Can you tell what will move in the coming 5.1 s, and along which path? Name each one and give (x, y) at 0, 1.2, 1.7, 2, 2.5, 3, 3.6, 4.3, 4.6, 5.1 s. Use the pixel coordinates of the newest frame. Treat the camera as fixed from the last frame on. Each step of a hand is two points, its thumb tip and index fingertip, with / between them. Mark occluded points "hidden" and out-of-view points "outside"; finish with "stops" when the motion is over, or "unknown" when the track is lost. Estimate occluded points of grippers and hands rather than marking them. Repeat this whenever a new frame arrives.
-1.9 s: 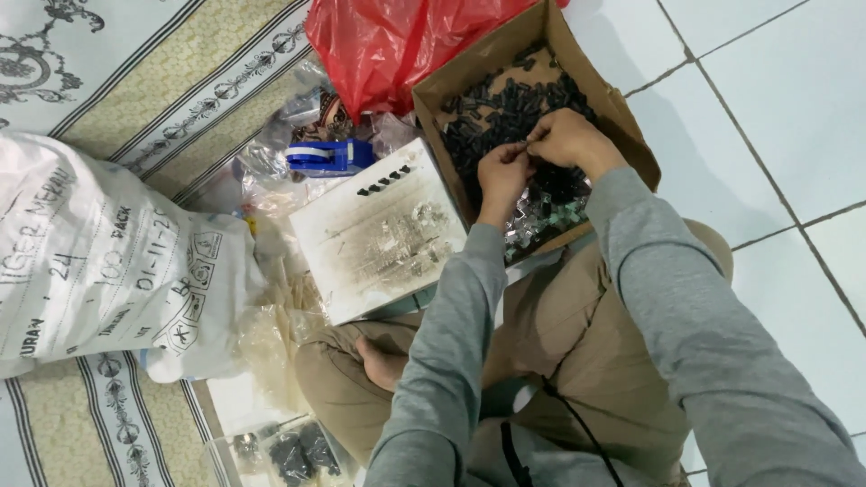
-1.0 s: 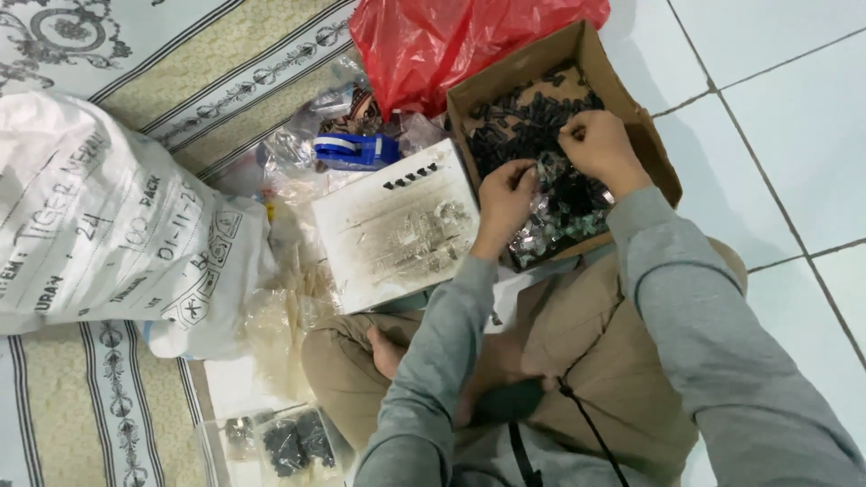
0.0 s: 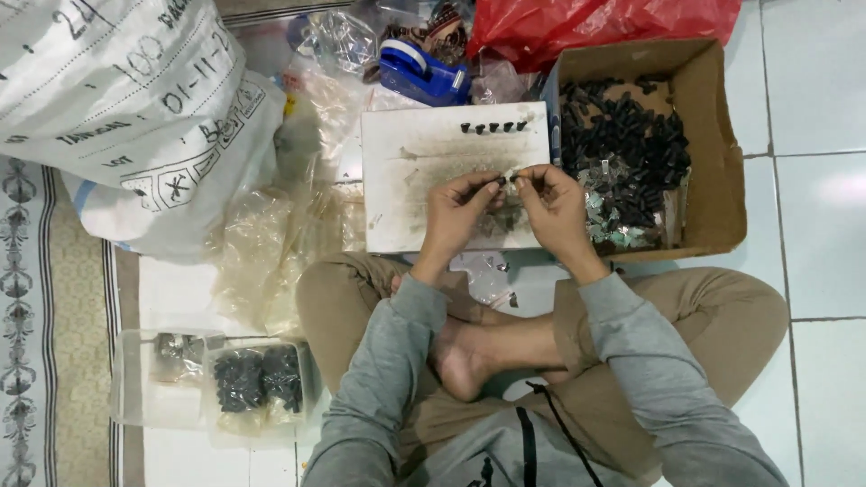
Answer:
small black plastic piece: (514, 177) (508, 180) (508, 194) (509, 182) (492, 171) (450, 127) stops
left hand: (499, 186)/(499, 175) (501, 185)/(502, 174) (505, 194)/(507, 182) (500, 186)/(503, 174) (485, 177)/(486, 161) (450, 168)/(427, 132) (457, 170)/(434, 131) (461, 171)/(430, 132) (460, 171)/(429, 129) (449, 180)/(429, 149)
right hand: (520, 179)/(517, 177) (520, 180)/(514, 183) (517, 195)/(512, 195) (525, 185)/(515, 178) (499, 173)/(495, 169) (455, 127)/(454, 120) (453, 132)/(451, 121) (451, 130)/(451, 113) (519, 84)/(527, 88) (641, 194)/(651, 188)

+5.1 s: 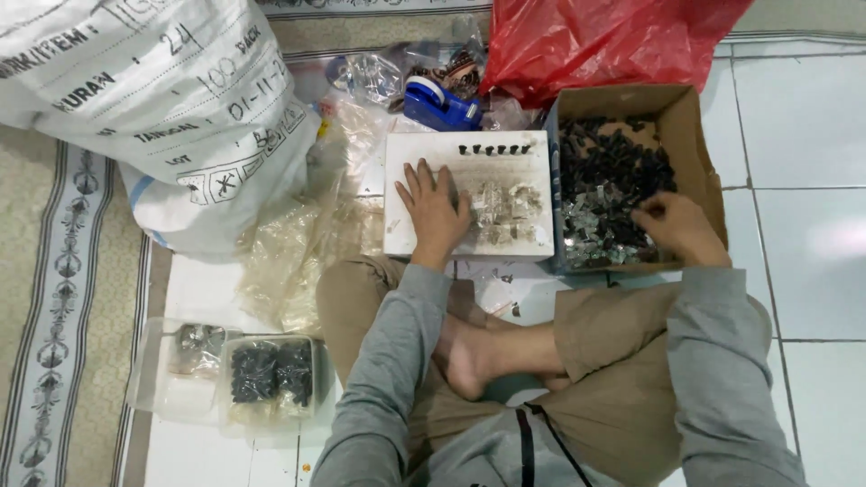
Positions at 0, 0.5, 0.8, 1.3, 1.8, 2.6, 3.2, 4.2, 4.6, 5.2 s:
small black plastic piece: hidden hidden hidden hidden hidden hidden (571, 191) (523, 207) (521, 213) (499, 180)
small silver metal clip: hidden hidden hidden hidden hidden (632, 192) (511, 194) (519, 204) (520, 209) hidden
left hand: (462, 194)/(446, 168) (531, 216)/(537, 199) (597, 229)/(599, 225) (586, 224)/(596, 222) (606, 205)/(615, 205) (629, 202)/(626, 196) (506, 199)/(511, 189) (515, 206)/(517, 198) (516, 209)/(518, 199) (488, 191)/(489, 174)
right hand: (633, 213)/(643, 211) (640, 220)/(645, 214) (682, 220)/(667, 212) (655, 200)/(645, 195) (631, 201)/(635, 211) (642, 183)/(636, 188) (575, 195)/(571, 193) (531, 202)/(527, 204) (528, 208)/(522, 209) (503, 178)/(503, 175)

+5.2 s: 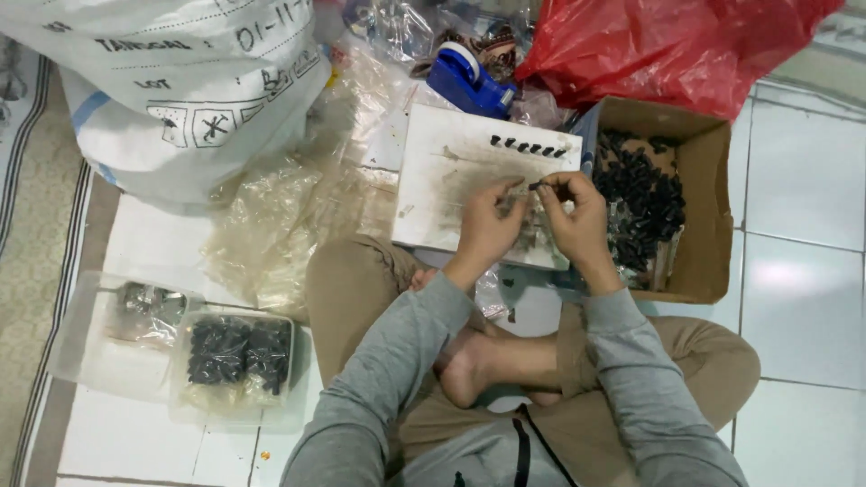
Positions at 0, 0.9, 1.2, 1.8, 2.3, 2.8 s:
small black plastic piece: (536, 185) (483, 141) (482, 141) stops
left hand: (528, 197)/(528, 177) (496, 190)/(470, 141) (499, 190)/(469, 140) (501, 180)/(463, 140) (632, 262)/(636, 239) (634, 246)/(635, 240)
right hand: (544, 185)/(544, 182) (482, 141)/(485, 135) (487, 139)/(492, 126) (681, 202)/(688, 195) (667, 260)/(665, 254) (655, 252)/(654, 247)

